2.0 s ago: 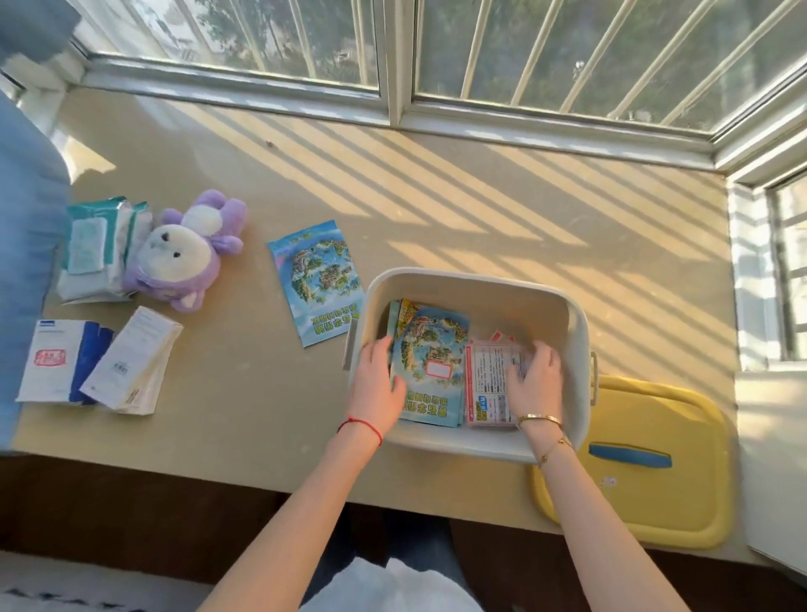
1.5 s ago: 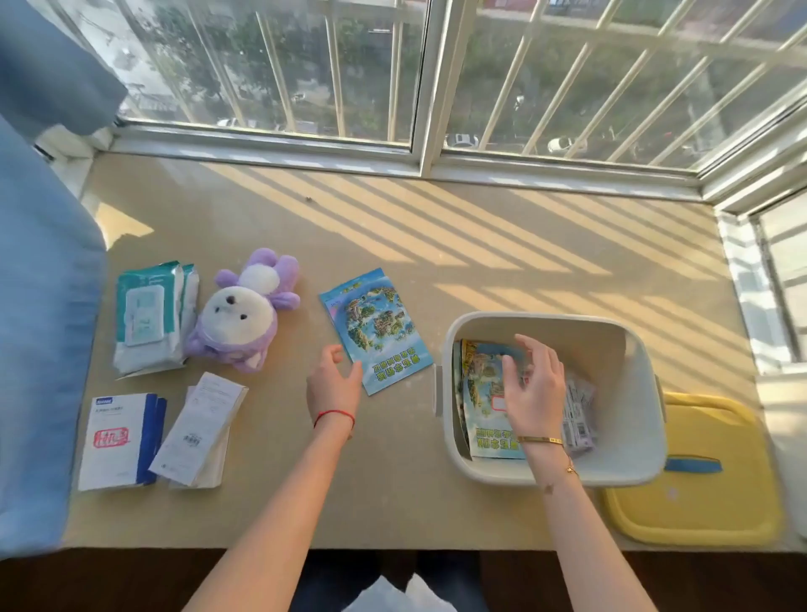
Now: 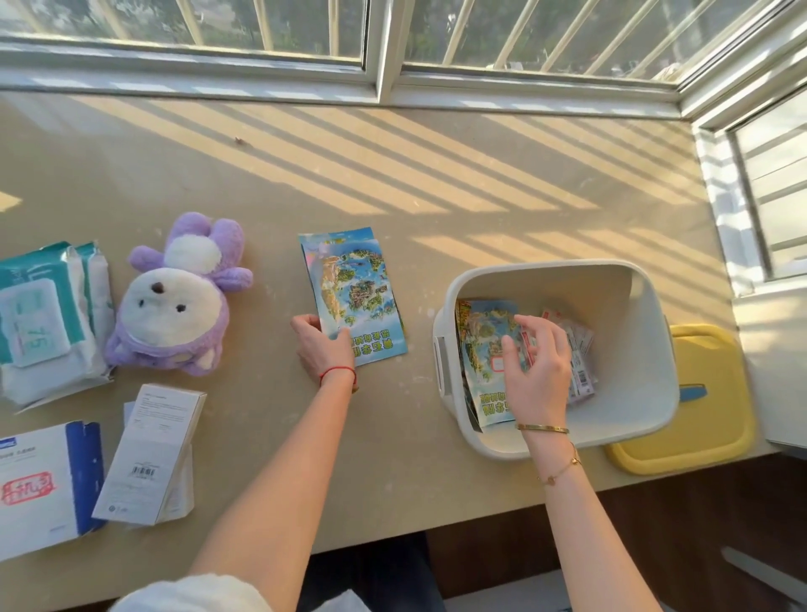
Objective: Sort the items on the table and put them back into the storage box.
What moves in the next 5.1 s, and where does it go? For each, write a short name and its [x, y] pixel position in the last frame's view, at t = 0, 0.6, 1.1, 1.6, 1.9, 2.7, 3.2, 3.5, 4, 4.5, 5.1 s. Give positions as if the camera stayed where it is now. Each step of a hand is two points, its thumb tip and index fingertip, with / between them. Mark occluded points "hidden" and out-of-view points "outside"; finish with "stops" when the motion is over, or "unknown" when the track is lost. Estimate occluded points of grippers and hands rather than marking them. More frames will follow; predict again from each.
blue illustrated booklet: [353, 295] [367, 295] [542, 358] [500, 360] stops
slim white carton: [150, 453] [150, 453] [150, 453] [150, 453] [150, 453] [150, 453] [148, 446] [172, 442] [249, 442] [243, 448] [338, 455]
slim white carton: [180, 490] [180, 490] [180, 490] [180, 490] [180, 490] [180, 490] [180, 490] [180, 490] [150, 454] [168, 456] [184, 461]
left hand: [343, 331]/[317, 324] [364, 344]/[337, 298] [544, 384]/[529, 347] [503, 385]/[469, 351] [507, 436]/[494, 400] outside outside [15, 532]/[8, 494] [168, 483]/[117, 449] [165, 494]/[101, 450] [175, 518]/[125, 443]
right hand: [509, 337]/[515, 320] [556, 363]/[561, 339] [672, 356]/[670, 332] [651, 352]/[644, 330] [650, 358]/[643, 332] [275, 481]/[274, 451] [116, 480]/[183, 419] [150, 466]/[200, 404] [241, 454]/[267, 407] [236, 458]/[268, 416] [336, 472]/[372, 426]

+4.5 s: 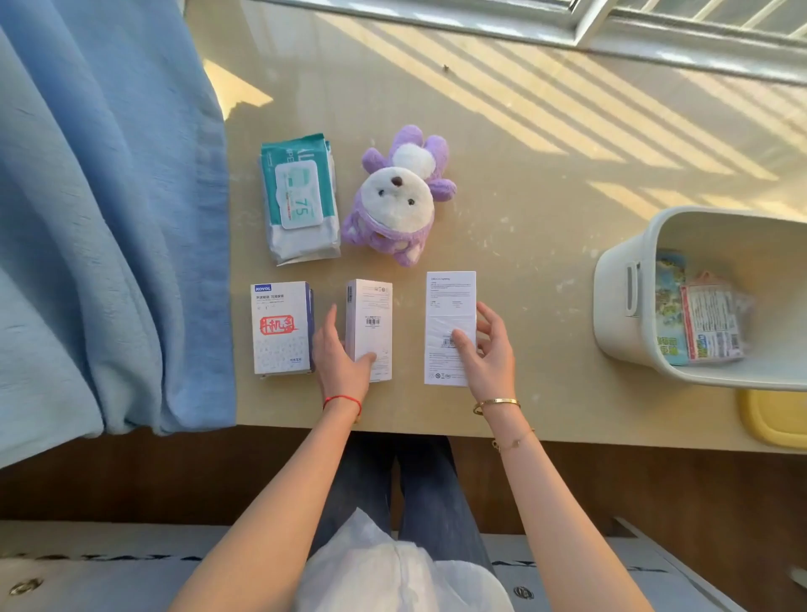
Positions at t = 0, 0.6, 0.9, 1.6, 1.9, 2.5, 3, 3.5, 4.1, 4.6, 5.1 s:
slim white carton: [450, 328] [569, 333] [750, 318] [695, 296] [680, 300] [716, 315] stops
slim white carton: [371, 329] [453, 308] [644, 294] [663, 292] [649, 295] [680, 292] stops
white and blue box with red stamp: [280, 328] [280, 328] [280, 328] [280, 328] [280, 328] [280, 328] [280, 328] [280, 328] [284, 325] [223, 339] [223, 354]
white and blue box with QR code: [315, 325] [315, 325] [315, 325] [315, 325] [315, 325] [315, 325] [315, 325] hidden hidden [289, 330] [293, 344]
left hand: [374, 355]/[334, 309] [463, 343]/[422, 284] [664, 338]/[612, 271] [677, 312]/[643, 277] [660, 315]/[631, 283] [746, 338]/[737, 309] [556, 415]/[546, 381] [217, 407]/[192, 366] [272, 333]/[230, 304] [202, 347]/[180, 324] [199, 367]/[180, 339]
right hand: [455, 330]/[477, 305] [580, 340]/[603, 315] [769, 325]/[781, 303] [713, 294]/[717, 281] [692, 300]/[705, 283] outside/[806, 291] [719, 335]/[717, 307] [434, 363]/[439, 333] [326, 322]/[338, 301] [277, 337]/[309, 309] [297, 349]/[311, 322]

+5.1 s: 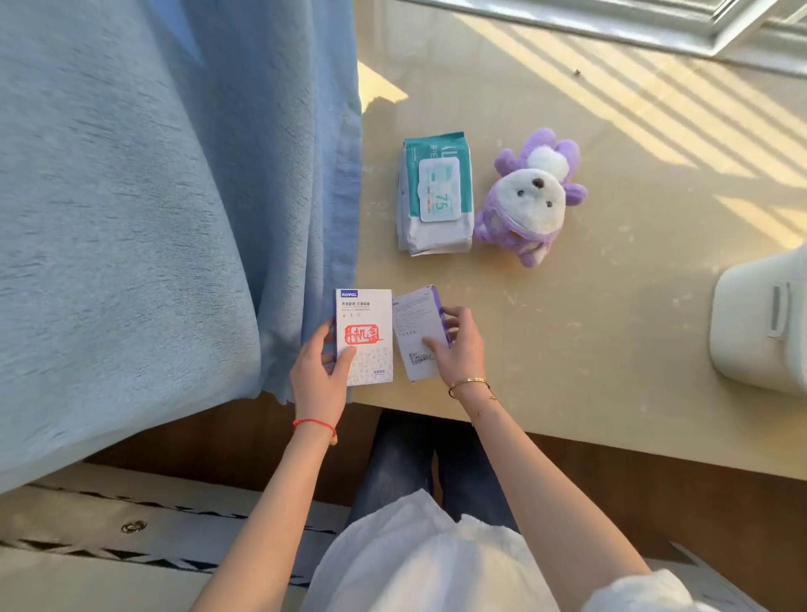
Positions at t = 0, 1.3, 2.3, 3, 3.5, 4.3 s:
white and blue box with red stamp: [364, 336] outside outside outside stops
white and blue box with QR code: [420, 333] outside outside stops
left hand: [351, 346]/[332, 318] outside outside/[789, 286] outside [576, 395]/[563, 360] [434, 198]/[396, 184]
right hand: [427, 338]/[443, 314] outside outside outside [768, 354]/[778, 318] [527, 194]/[524, 186]

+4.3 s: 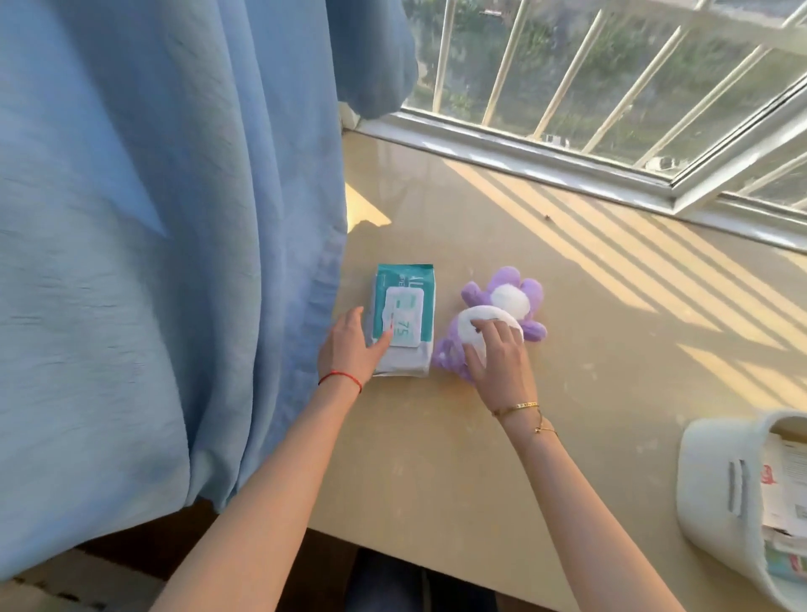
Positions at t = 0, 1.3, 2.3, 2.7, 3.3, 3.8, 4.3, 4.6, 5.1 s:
teal wipes pack with white flip cap: [403, 319] [344, 350] [520, 489] outside outside outside outside stops
teal wipes pack with barcode: hidden [400, 314] [644, 521] outside outside outside stops
left hand: [390, 328]/[359, 308] [339, 361]/[315, 337] [500, 515]/[467, 448] outside/[759, 529] outside outside/[765, 484] outside outside [569, 558]/[559, 523]
right hand: [472, 342]/[474, 330] [401, 335]/[423, 304] [684, 563]/[715, 509] outside outside outside outside outside [741, 512]/[745, 469]

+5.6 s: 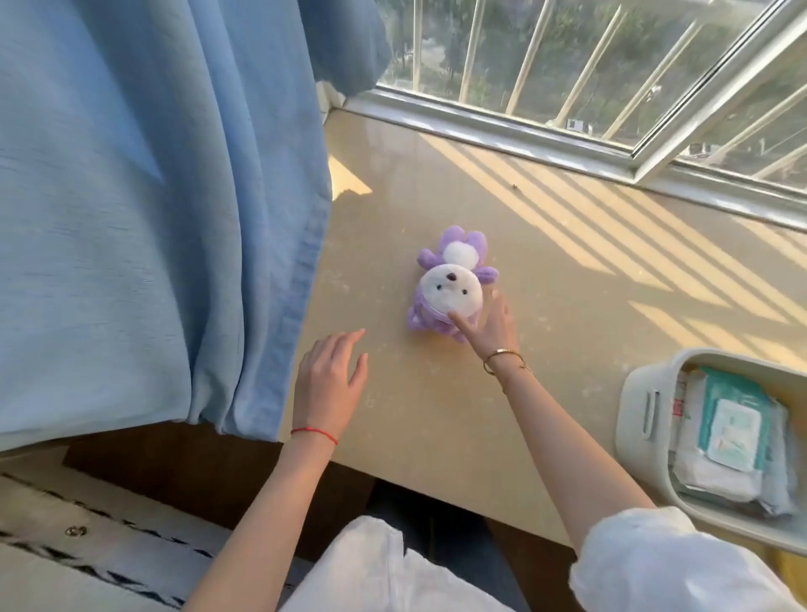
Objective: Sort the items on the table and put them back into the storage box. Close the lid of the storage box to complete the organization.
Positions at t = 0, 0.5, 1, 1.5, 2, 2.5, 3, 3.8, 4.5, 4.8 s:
purple and white plush toy: [453, 285] [453, 288] [555, 364] outside outside outside outside outside outside hidden
left hand: [360, 357]/[359, 333] [359, 347]/[360, 326] [415, 373]/[420, 348] [649, 464]/[656, 439] outside outside outside outside/[805, 566] outside outside/[782, 511]
right hand: [445, 314]/[485, 296] [436, 307]/[471, 293] [549, 400]/[594, 376] outside outside outside outside outside outside outside

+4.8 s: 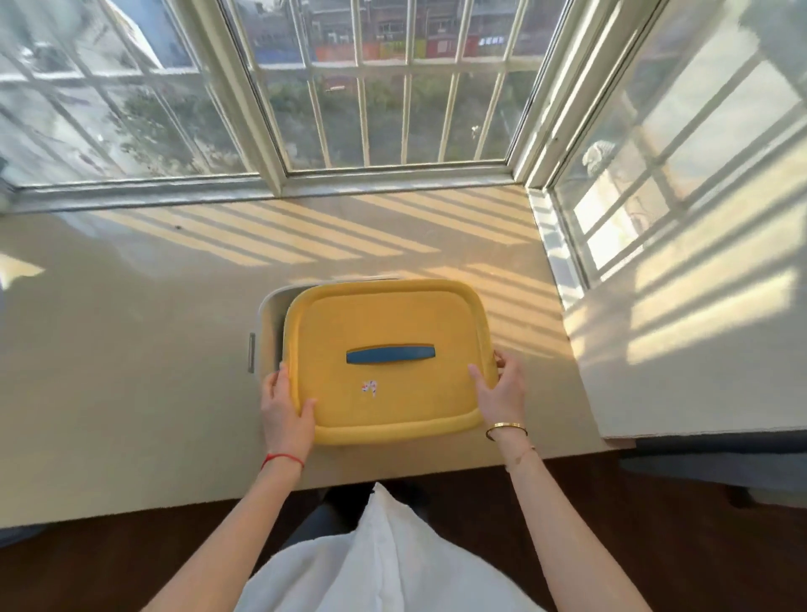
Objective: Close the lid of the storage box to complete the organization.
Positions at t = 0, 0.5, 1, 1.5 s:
yellow lid with blue handle: [391, 357] [351, 340] stops
left hand: [313, 399]/[282, 366] [276, 376]/[252, 350] [269, 358]/[253, 348] [263, 357]/[244, 353]
right hand: [471, 367]/[493, 354] [425, 334]/[441, 322] [426, 329]/[434, 324] [424, 331]/[434, 327]

